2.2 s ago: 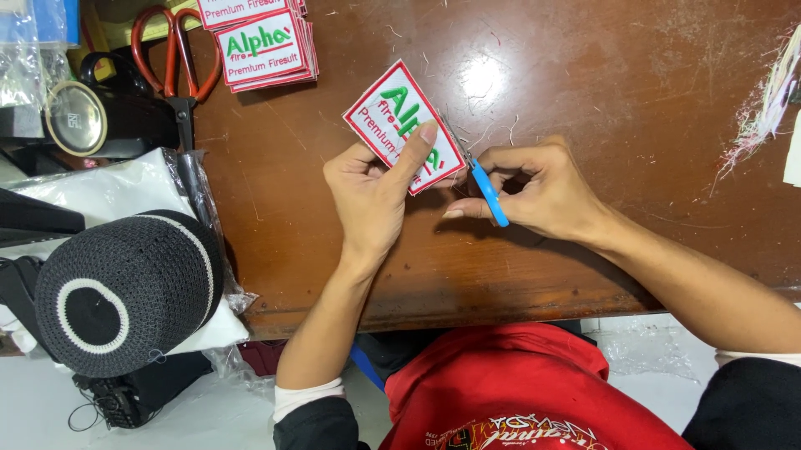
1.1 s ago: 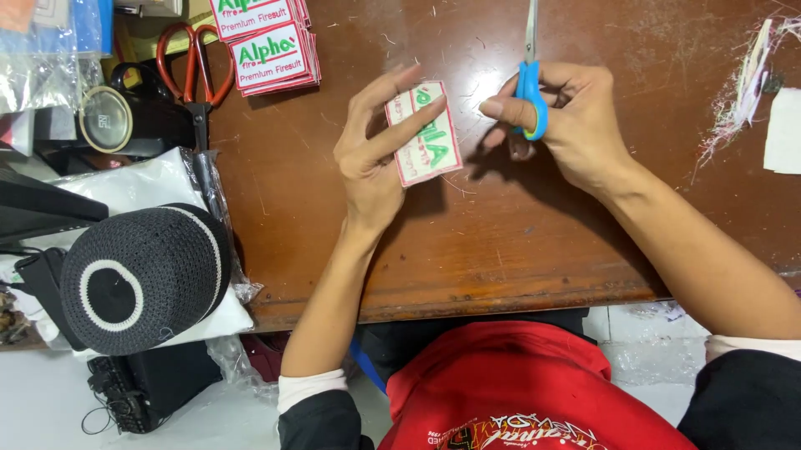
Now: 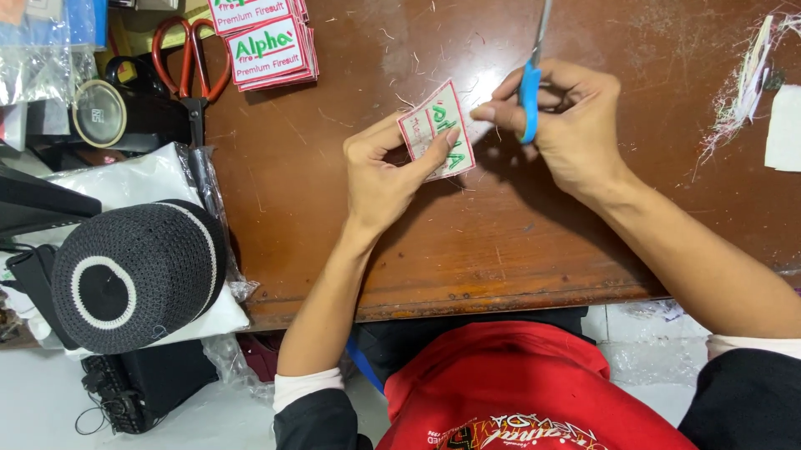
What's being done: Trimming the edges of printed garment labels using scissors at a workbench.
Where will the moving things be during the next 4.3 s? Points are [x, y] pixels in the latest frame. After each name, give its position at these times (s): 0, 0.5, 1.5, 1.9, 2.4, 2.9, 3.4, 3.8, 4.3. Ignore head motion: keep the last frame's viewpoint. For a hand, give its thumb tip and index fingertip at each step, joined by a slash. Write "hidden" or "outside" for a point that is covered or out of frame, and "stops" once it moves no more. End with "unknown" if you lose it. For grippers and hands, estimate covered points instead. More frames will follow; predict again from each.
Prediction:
white Alpha label with red border: [438, 130] [441, 133] [401, 108] [443, 130] [437, 128] [429, 120] [412, 112] [406, 108] [398, 102]
blue-handled scissors: [533, 77] [521, 86] [510, 107] [523, 84] [513, 94] [518, 82] [536, 71] [507, 97] [532, 74]
left hand: [454, 134]/[450, 134] [456, 136]/[450, 140] [425, 122]/[424, 112] [452, 133]/[449, 117] [449, 131]/[447, 116] [439, 124]/[435, 109] [426, 114]/[421, 97] [422, 115]/[414, 92] [409, 111]/[397, 96]
right hand: [476, 110]/[496, 98] [469, 121]/[485, 106] [471, 147]/[483, 118] [478, 116]/[494, 89] [475, 120]/[491, 96] [476, 131]/[492, 105] [484, 109]/[504, 87] [468, 140]/[472, 110] [479, 113]/[494, 97]

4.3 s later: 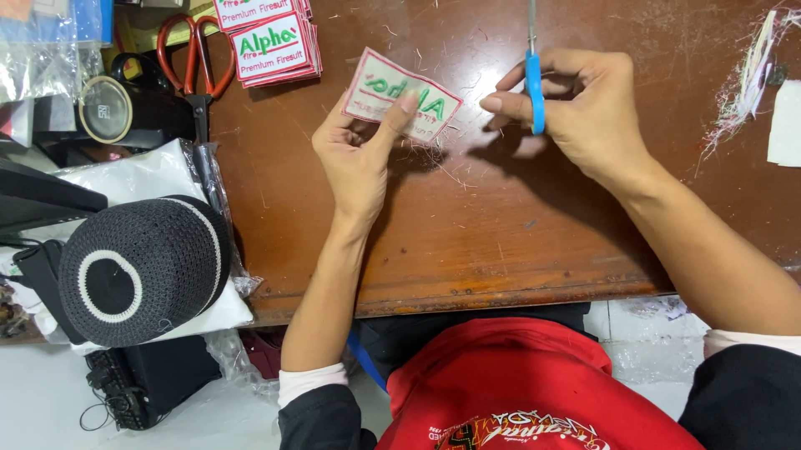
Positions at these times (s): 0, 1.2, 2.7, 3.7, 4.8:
white Alpha label with red border: [400, 99] [442, 117] [455, 94] [463, 94] [469, 83]
blue-handled scissors: [533, 70] [552, 61] [591, 34] [587, 53] [573, 75]
left hand: [411, 108]/[400, 92] [373, 108]/[400, 58] [475, 117]/[472, 115] [479, 122]/[480, 117] [500, 125]/[495, 103]
right hand: [481, 109]/[495, 93] [497, 112]/[513, 82] [532, 64]/[560, 33] [531, 97]/[547, 74] [524, 122]/[533, 103]

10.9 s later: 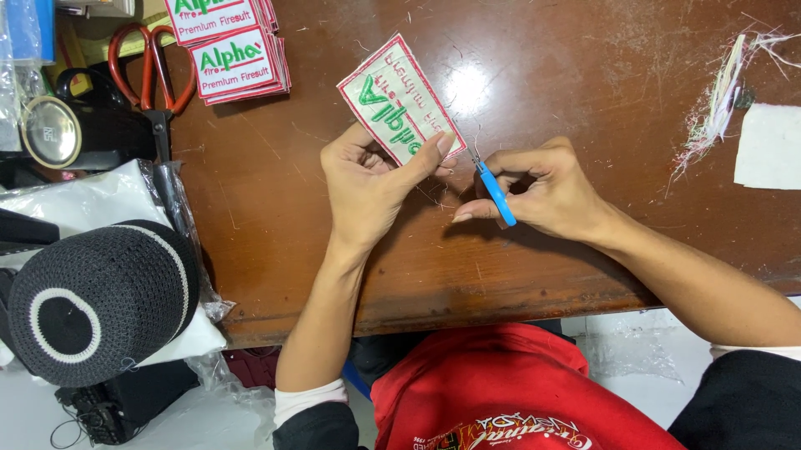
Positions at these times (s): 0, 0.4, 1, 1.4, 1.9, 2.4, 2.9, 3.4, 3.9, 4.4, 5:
white Alpha label with red border: [402, 104] [402, 115] [406, 121] [410, 122] [411, 123] [415, 124] [419, 126] [418, 135] [423, 138] [427, 140] [430, 144]
left hand: [450, 143]/[428, 122] [437, 130]/[420, 115] [440, 136]/[422, 119] [443, 137]/[425, 120] [444, 139]/[427, 121] [448, 142]/[429, 122] [454, 144]/[434, 125] [443, 132]/[427, 126] [448, 132]/[432, 127] [451, 136]/[436, 131] [454, 138]/[438, 135]

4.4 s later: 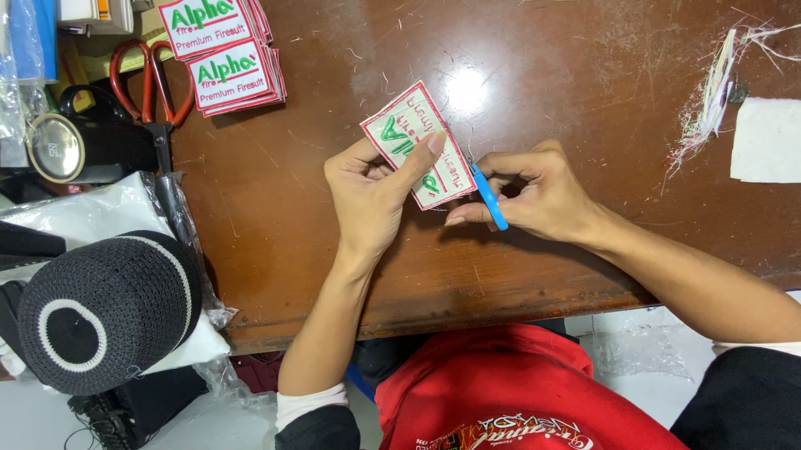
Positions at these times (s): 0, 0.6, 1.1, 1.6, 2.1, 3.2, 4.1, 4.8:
white Alpha label with red border: [418, 145] [422, 149] [418, 151] [422, 154] [421, 155] [429, 160] [424, 164] [435, 170]

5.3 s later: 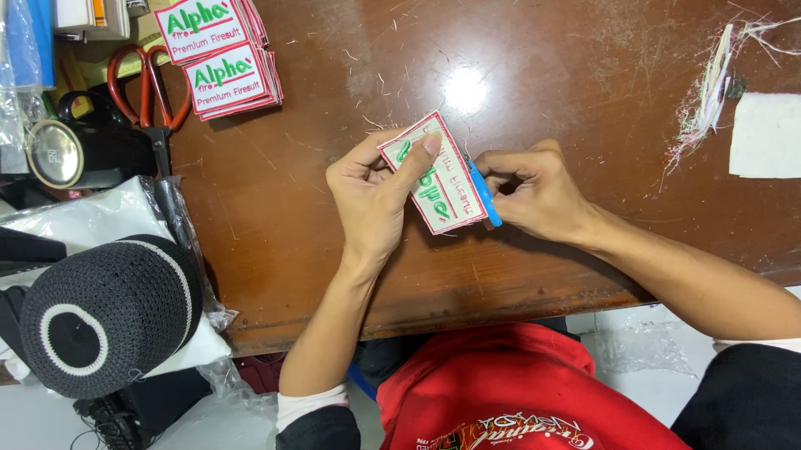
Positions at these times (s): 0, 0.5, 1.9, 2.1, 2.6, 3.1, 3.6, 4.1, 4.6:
white Alpha label with red border: [433, 172] [434, 174] [438, 177] [436, 175] [437, 162] [454, 175] [448, 160] [443, 153] [456, 141]
blue-handled scissors: [477, 177] [477, 179] [479, 177] [480, 168] [532, 105] [516, 123] [521, 110] [551, 94] [557, 90]
left hand: [435, 142]/[423, 129] [437, 145]/[424, 131] [440, 148]/[429, 135] [438, 146]/[426, 133] [447, 139]/[432, 121] [408, 110]/[406, 105] [447, 151]/[433, 116] [433, 170]/[432, 165] [442, 176]/[448, 182]
right hand: [457, 200]/[473, 198] [462, 195]/[471, 198] [460, 195]/[475, 196] [456, 195]/[472, 194] [475, 138]/[489, 128] [471, 163]/[484, 138] [480, 151]/[485, 136] [507, 139]/[517, 119] [506, 135]/[517, 127]

